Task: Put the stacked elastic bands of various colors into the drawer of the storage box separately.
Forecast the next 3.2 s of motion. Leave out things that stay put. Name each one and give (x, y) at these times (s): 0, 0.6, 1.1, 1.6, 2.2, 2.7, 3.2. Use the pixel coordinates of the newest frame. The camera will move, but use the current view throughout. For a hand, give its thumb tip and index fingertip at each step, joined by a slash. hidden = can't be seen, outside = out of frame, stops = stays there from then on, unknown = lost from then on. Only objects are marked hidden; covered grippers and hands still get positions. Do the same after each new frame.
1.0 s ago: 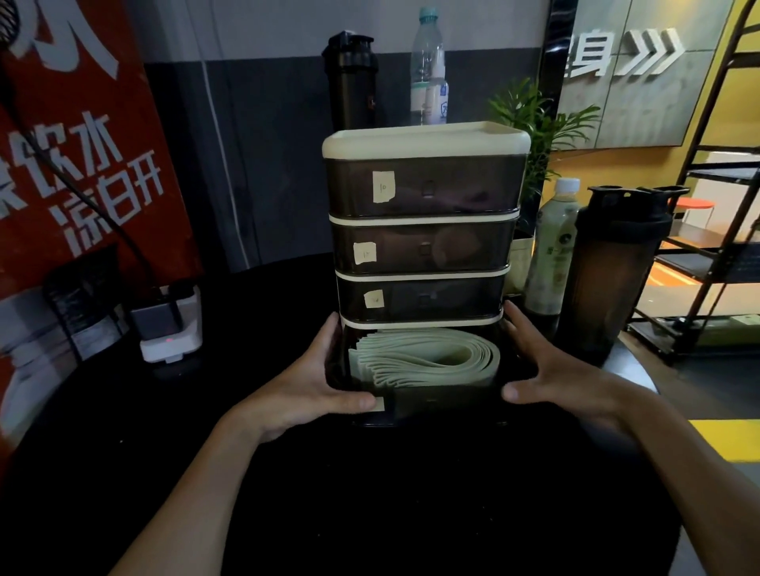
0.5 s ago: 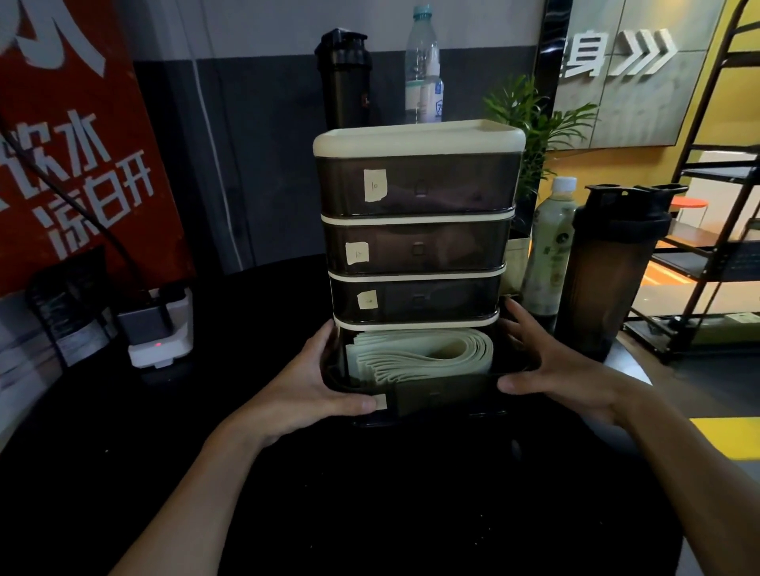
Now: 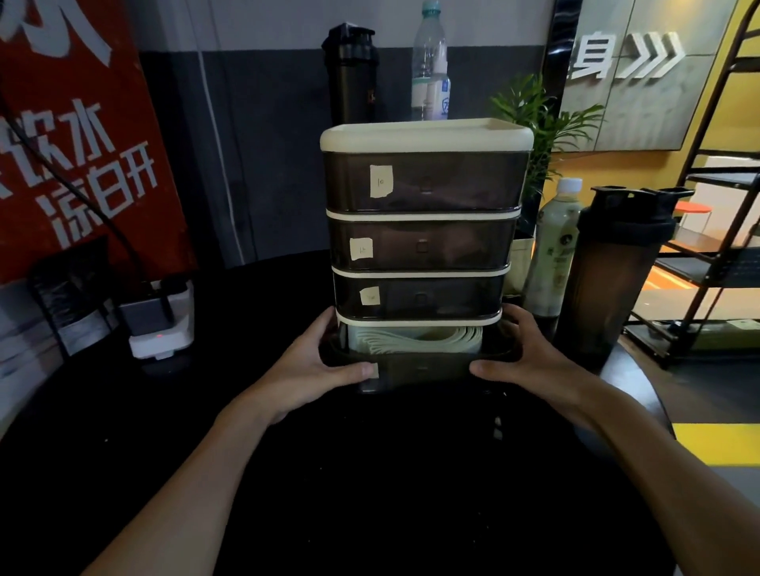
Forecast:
four-drawer storage box with cream top: (423, 257) (423, 257) (422, 253) (422, 250) (421, 247) (384, 247) (266, 240)
smoky translucent drawer: (422, 361) (418, 344) (417, 347) (417, 345) (417, 344) (385, 347) (290, 331)
left hand: (378, 374)/(354, 303) (375, 339)/(344, 305) (361, 291)/(344, 275) (377, 235)/(351, 214) (383, 250)/(341, 211) (355, 320)/(300, 246) (258, 309)/(187, 242)
right hand: (470, 371)/(486, 302) (456, 337)/(488, 303) (475, 294)/(484, 280) (476, 234)/(500, 208) (464, 247)/(503, 201) (408, 318)/(468, 234) (309, 303)/(357, 221)

